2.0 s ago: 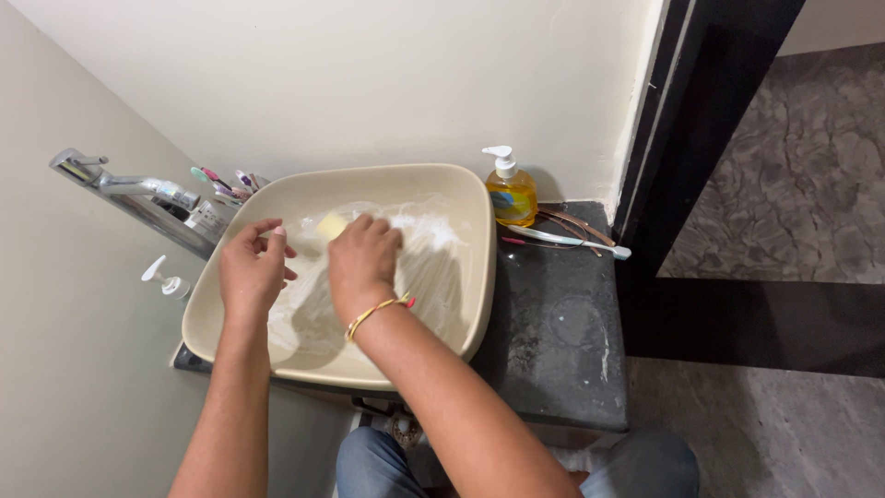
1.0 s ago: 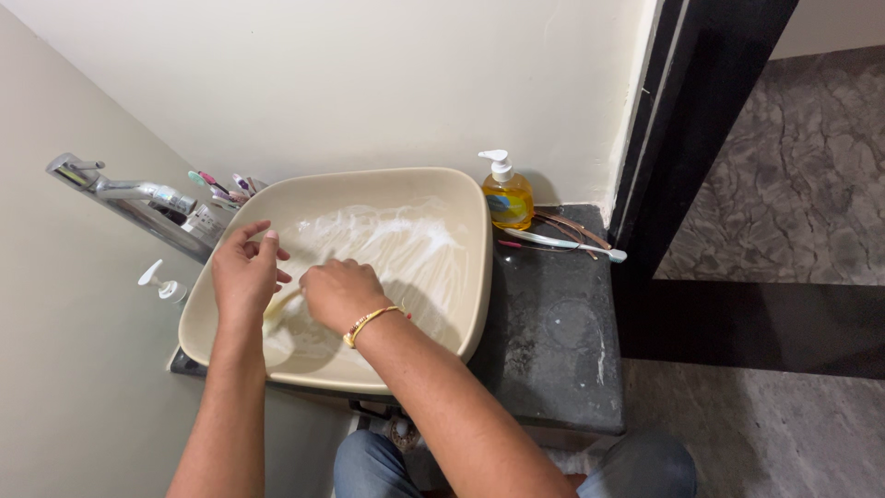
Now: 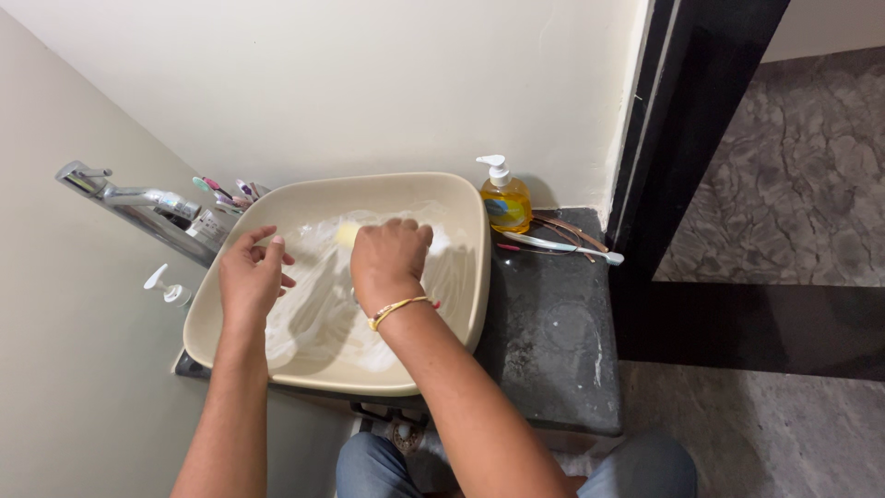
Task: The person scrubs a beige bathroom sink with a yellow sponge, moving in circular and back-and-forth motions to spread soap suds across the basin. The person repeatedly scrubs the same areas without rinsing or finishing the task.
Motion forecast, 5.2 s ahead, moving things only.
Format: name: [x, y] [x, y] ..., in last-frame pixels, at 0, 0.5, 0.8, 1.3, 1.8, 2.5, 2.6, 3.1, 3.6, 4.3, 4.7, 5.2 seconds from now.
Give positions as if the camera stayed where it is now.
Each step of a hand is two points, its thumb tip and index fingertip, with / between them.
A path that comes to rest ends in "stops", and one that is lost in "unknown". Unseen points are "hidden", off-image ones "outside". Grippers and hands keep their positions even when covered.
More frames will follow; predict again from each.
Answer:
yellow scrub brush with handle: [347, 235] [332, 252] [316, 228] [283, 252] [304, 232] [366, 223] [383, 236] [373, 254] [360, 235] [303, 245] [311, 237] [329, 232]
left hand: [280, 240]/[276, 228] [273, 237]/[268, 224] [259, 237]/[252, 222] [256, 236]/[249, 223] [252, 236]/[246, 222] [287, 241]/[281, 228] [290, 242]/[285, 229] [340, 276]/[348, 267] [338, 259]/[361, 284] [281, 283]/[282, 269] [295, 273]/[295, 263] [303, 271]/[307, 254]
right hand: [370, 262]/[369, 272] [359, 269]/[358, 273] [331, 252]/[332, 258] [318, 262]/[319, 264] [330, 259]/[332, 253] [380, 272]/[379, 266] [389, 275]/[392, 270] [381, 298]/[379, 297] [349, 274]/[356, 288] [386, 236]/[393, 246] [383, 212]/[389, 220] [379, 215]/[385, 225]

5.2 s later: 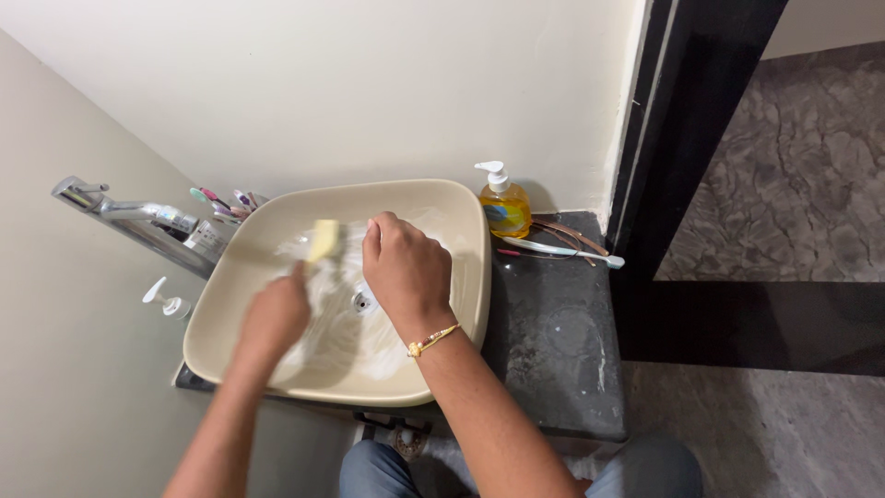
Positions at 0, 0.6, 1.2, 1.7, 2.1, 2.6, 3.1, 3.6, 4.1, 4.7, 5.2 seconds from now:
yellow scrub brush with handle: [324, 242] [405, 229] [384, 216] [386, 219] [329, 237] [363, 243] [366, 245] [369, 247] [354, 268] [336, 294] [296, 316]
left hand: [298, 282]/[302, 265] [346, 297]/[358, 283] [340, 278]/[344, 260] [343, 284]/[344, 273] [307, 282]/[308, 265] [343, 290]/[349, 262] [365, 303]/[379, 281] [343, 291]/[356, 260] [375, 285]/[379, 271] [299, 323]/[309, 304] [218, 351]/[246, 327]
right hand: [373, 225]/[379, 235] [366, 230]/[375, 241] [365, 234]/[376, 244] [366, 236]/[377, 248] [371, 228]/[378, 238] [386, 219]/[393, 224] [385, 217]/[391, 222] [387, 214]/[390, 216] [385, 217]/[389, 218] [380, 225]/[387, 228] [375, 225]/[383, 233]

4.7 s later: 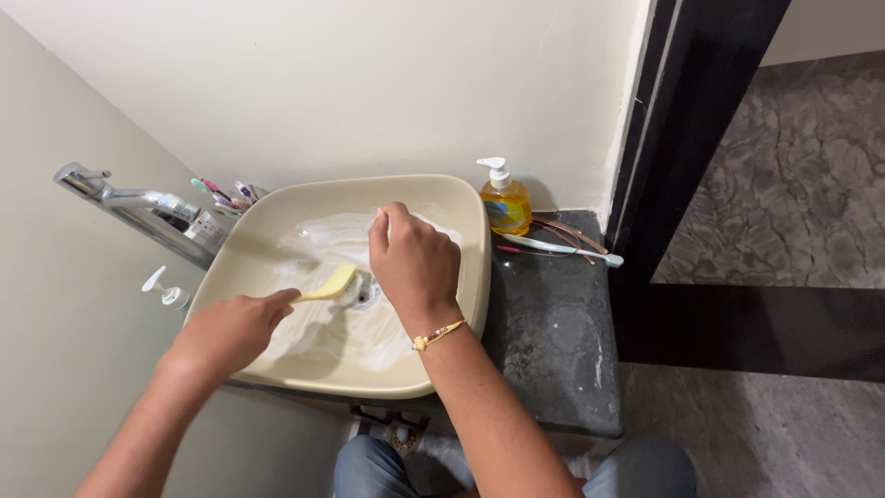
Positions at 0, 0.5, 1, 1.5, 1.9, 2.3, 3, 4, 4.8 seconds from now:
yellow scrub brush with handle: [336, 285] [296, 307] [268, 307] [272, 278] [300, 285] [296, 240] [361, 319] [294, 243] [300, 292]
left hand: [298, 312]/[309, 295] [218, 339]/[246, 316] [209, 331]/[238, 313] [223, 300]/[237, 290] [258, 315]/[266, 306] [259, 288]/[271, 258] [277, 360]/[319, 327] [259, 287]/[274, 253] [369, 319]/[383, 306]
right hand: [381, 216]/[388, 220] [376, 216]/[384, 224] [373, 221]/[380, 229] [373, 221]/[380, 233] [371, 224]/[380, 236] [372, 227]/[382, 241] [368, 227]/[377, 239] [370, 227]/[381, 242] [374, 227]/[384, 238]

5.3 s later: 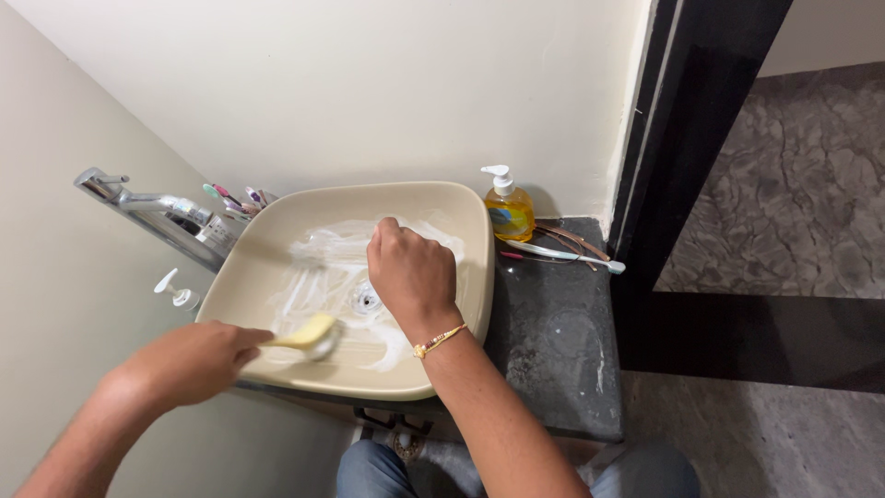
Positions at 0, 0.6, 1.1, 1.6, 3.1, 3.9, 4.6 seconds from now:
yellow scrub brush with handle: [311, 332] [376, 342] [268, 317] [356, 329] [329, 250] [369, 245] [349, 248]
left hand: [251, 353]/[272, 337] [302, 371]/[345, 343] [213, 342]/[239, 325] [277, 360]/[317, 332] [300, 281]/[308, 271] [335, 283]/[337, 273] [325, 278]/[331, 254]
right hand: [379, 233]/[389, 246] [378, 231]/[389, 247] [376, 232]/[386, 247] [375, 235]/[387, 249] [378, 236]/[387, 249] [411, 279]/[406, 281] [381, 280]/[392, 274]

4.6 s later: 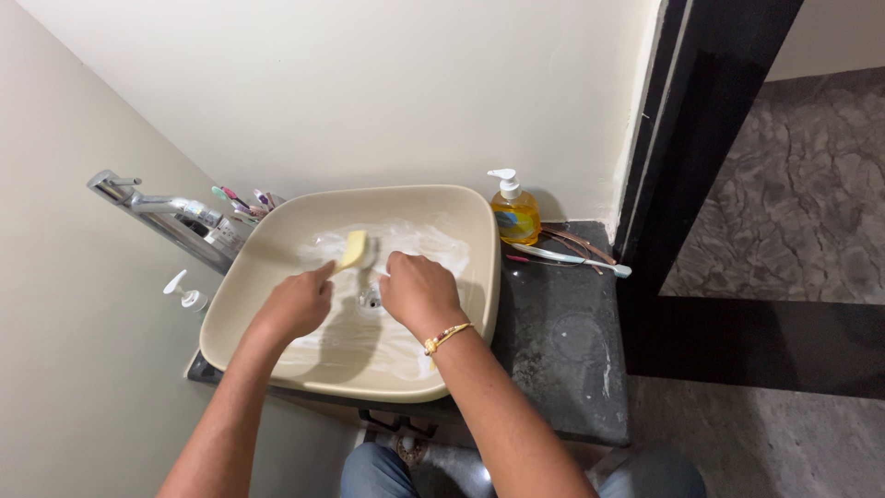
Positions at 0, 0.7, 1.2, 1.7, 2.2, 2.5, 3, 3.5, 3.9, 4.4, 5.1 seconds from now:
yellow scrub brush with handle: [353, 250] [394, 240] [388, 245] [358, 230] [293, 262] [309, 227] [319, 228] [346, 263] [384, 282] [383, 315] hidden
left hand: [328, 280]/[335, 256] [370, 284]/[386, 260] [331, 267]/[332, 270] [320, 256]/[322, 264] [278, 250]/[248, 234] [282, 250]/[255, 235] [285, 251]/[259, 234] [322, 255]/[292, 226] [330, 256]/[298, 222] [335, 256]/[305, 221] [336, 259]/[307, 225]
right hand: [384, 282]/[395, 276] [367, 288]/[374, 296] [403, 281]/[404, 287] [366, 264]/[366, 272] [327, 257]/[329, 264] [326, 251]/[327, 257] [341, 253]/[341, 259] [381, 259]/[382, 265] [419, 285]/[421, 292] [415, 319]/[418, 323] [450, 258]/[448, 266]

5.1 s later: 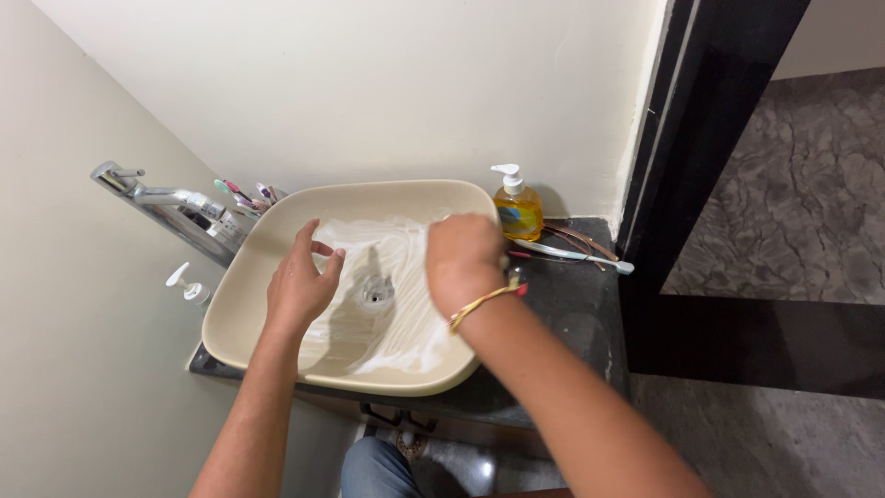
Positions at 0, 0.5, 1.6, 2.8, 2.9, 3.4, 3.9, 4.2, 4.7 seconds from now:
yellow scrub brush with handle: hidden hidden hidden [339, 241] [341, 245] [317, 285] [328, 342] [282, 323] [385, 353]
left hand: [341, 254]/[312, 220] [342, 256]/[313, 221] [344, 260]/[315, 226] [308, 283]/[318, 267] [307, 299]/[312, 270] [265, 317]/[271, 301] [248, 377]/[268, 348] [219, 362]/[234, 345] [297, 378]/[323, 351]
right hand: [454, 254]/[453, 261] [437, 303]/[437, 308] [431, 292]/[431, 290] [317, 275]/[310, 274] [342, 277]/[333, 272] [358, 254]/[365, 254] [355, 254]/[365, 259] [393, 238]/[391, 240] [405, 246]/[400, 250]

